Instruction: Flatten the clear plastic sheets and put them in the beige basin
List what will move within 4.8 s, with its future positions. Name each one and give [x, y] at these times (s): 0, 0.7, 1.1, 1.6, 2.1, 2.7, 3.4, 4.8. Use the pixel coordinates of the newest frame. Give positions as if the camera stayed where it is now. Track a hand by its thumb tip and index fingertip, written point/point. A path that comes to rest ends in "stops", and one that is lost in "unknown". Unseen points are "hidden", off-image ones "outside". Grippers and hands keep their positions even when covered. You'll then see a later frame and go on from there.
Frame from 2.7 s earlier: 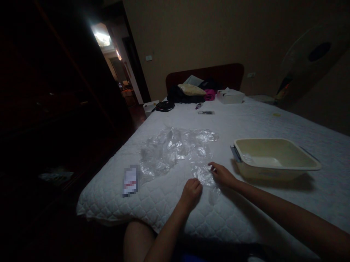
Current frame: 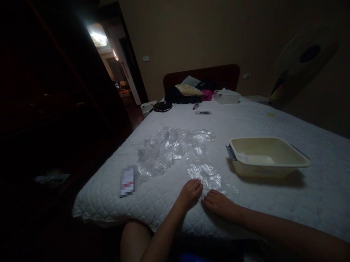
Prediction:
clear plastic sheet: [208, 179] [208, 180] [207, 180] [208, 180] [212, 183] [208, 177] [199, 174] [205, 176]
left hand: [201, 191]/[204, 186] [201, 189]/[204, 186] [200, 189]/[203, 187] [200, 187]/[203, 184] [207, 194]/[211, 190] stops
right hand: [206, 204]/[204, 204] [218, 176]/[216, 172] [216, 180]/[212, 178] [222, 182]/[216, 179] [235, 212]/[228, 212] [224, 192]/[217, 191] [207, 175]/[205, 175] [229, 186]/[226, 186]

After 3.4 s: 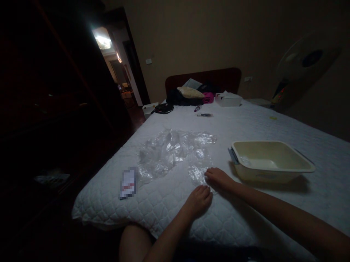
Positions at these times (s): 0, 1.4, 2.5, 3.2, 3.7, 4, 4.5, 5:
clear plastic sheet: [201, 177] [207, 179] [204, 177] [204, 177] [206, 182] [206, 183] [207, 184] [208, 186]
left hand: [210, 198]/[213, 195] [211, 198]/[214, 194] [210, 198]/[212, 194] [197, 190]/[200, 188] [199, 196]/[202, 194] unknown
right hand: [209, 179]/[207, 179] [231, 190]/[228, 190] [223, 187]/[219, 187] [222, 185]/[218, 184] [222, 189]/[220, 190] [222, 177]/[222, 178] [218, 175]/[218, 174] [217, 176]/[218, 175]

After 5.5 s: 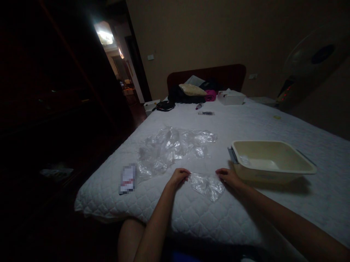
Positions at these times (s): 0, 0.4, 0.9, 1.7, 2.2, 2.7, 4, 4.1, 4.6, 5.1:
left hand: [191, 173]/[191, 173] [191, 174]/[190, 173] [192, 176]/[193, 178] [194, 179]/[190, 176] [194, 178]/[191, 174] [193, 180]/[191, 174] [190, 191]/[195, 188] [190, 192]/[195, 188] [189, 192]/[195, 189] [192, 189]/[196, 182]
right hand: [218, 174]/[217, 173] [209, 179]/[206, 179] [210, 177]/[206, 175] [218, 181]/[219, 181] [217, 176]/[218, 178] [216, 178]/[217, 178] [226, 187]/[219, 184] [226, 189]/[219, 186] [211, 183]/[207, 174] [208, 204]/[203, 185]

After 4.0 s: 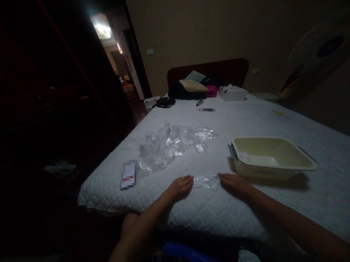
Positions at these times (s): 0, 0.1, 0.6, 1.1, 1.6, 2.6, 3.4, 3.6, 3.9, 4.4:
clear plastic sheet: [206, 182] [206, 183] [203, 181] [202, 181] [204, 183] [208, 184] [206, 182] [207, 185] [210, 188] [212, 189]
left hand: [189, 186]/[194, 183] [189, 187]/[194, 184] [188, 188]/[194, 185] [191, 184]/[195, 177] [199, 201]/[203, 187] [200, 202]/[203, 189] [197, 201]/[201, 189] [192, 196]/[196, 188] [201, 192]/[206, 187] [204, 191]/[210, 187]
right hand: [225, 182]/[218, 179] [225, 184]/[218, 182] [210, 178]/[206, 170] [206, 199]/[202, 181] [213, 200]/[207, 182] [218, 187]/[213, 180] [211, 188]/[206, 185] [213, 186]/[209, 188] [216, 188]/[212, 189] [220, 189]/[213, 183]

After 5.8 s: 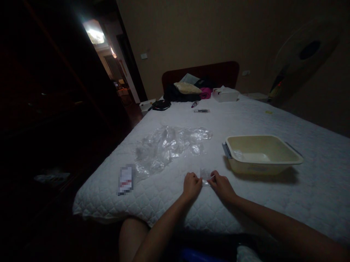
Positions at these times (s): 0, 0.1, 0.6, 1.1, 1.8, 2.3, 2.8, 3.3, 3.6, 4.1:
clear plastic sheet: [206, 177] [205, 176] [205, 178] [202, 179] [202, 177] [204, 178] [211, 176] [250, 138] [248, 149] [240, 154]
left hand: [201, 178]/[199, 183] [200, 178]/[198, 181] [199, 179]/[197, 181] [198, 185]/[202, 181] [201, 179]/[199, 175] [199, 174]/[200, 176] [209, 176]/[208, 174] [190, 161]/[191, 163] [194, 162]/[194, 165] [195, 162]/[195, 165]
right hand: [209, 180]/[209, 177] [211, 179]/[210, 176] [208, 188]/[201, 180] [207, 189]/[201, 179] [205, 173]/[202, 172] [204, 170]/[204, 172] [211, 170]/[214, 172] [254, 133]/[254, 132] [252, 145]/[252, 143] [237, 151]/[239, 148]

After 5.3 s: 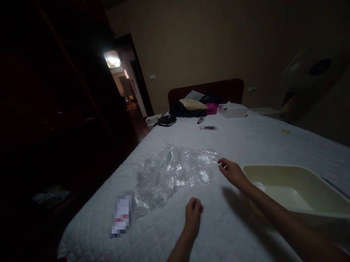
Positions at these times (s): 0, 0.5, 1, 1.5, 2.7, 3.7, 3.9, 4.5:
clear plastic sheet: [205, 167] [205, 167] [207, 173] [229, 191] [218, 243] [220, 233] [220, 238] [212, 230]
left hand: [200, 200]/[201, 206] [199, 203]/[201, 208] [200, 205]/[202, 210] [205, 212]/[205, 203] [217, 248]/[214, 243] [201, 219]/[198, 219] [196, 212]/[194, 213] [196, 226]/[192, 212]
right hand: [220, 167]/[217, 164] [217, 190]/[215, 191] [212, 183]/[221, 186] [225, 162]/[227, 169] [218, 223]/[222, 224] [228, 209]/[232, 215] [227, 212]/[232, 215] [221, 216]/[216, 207]

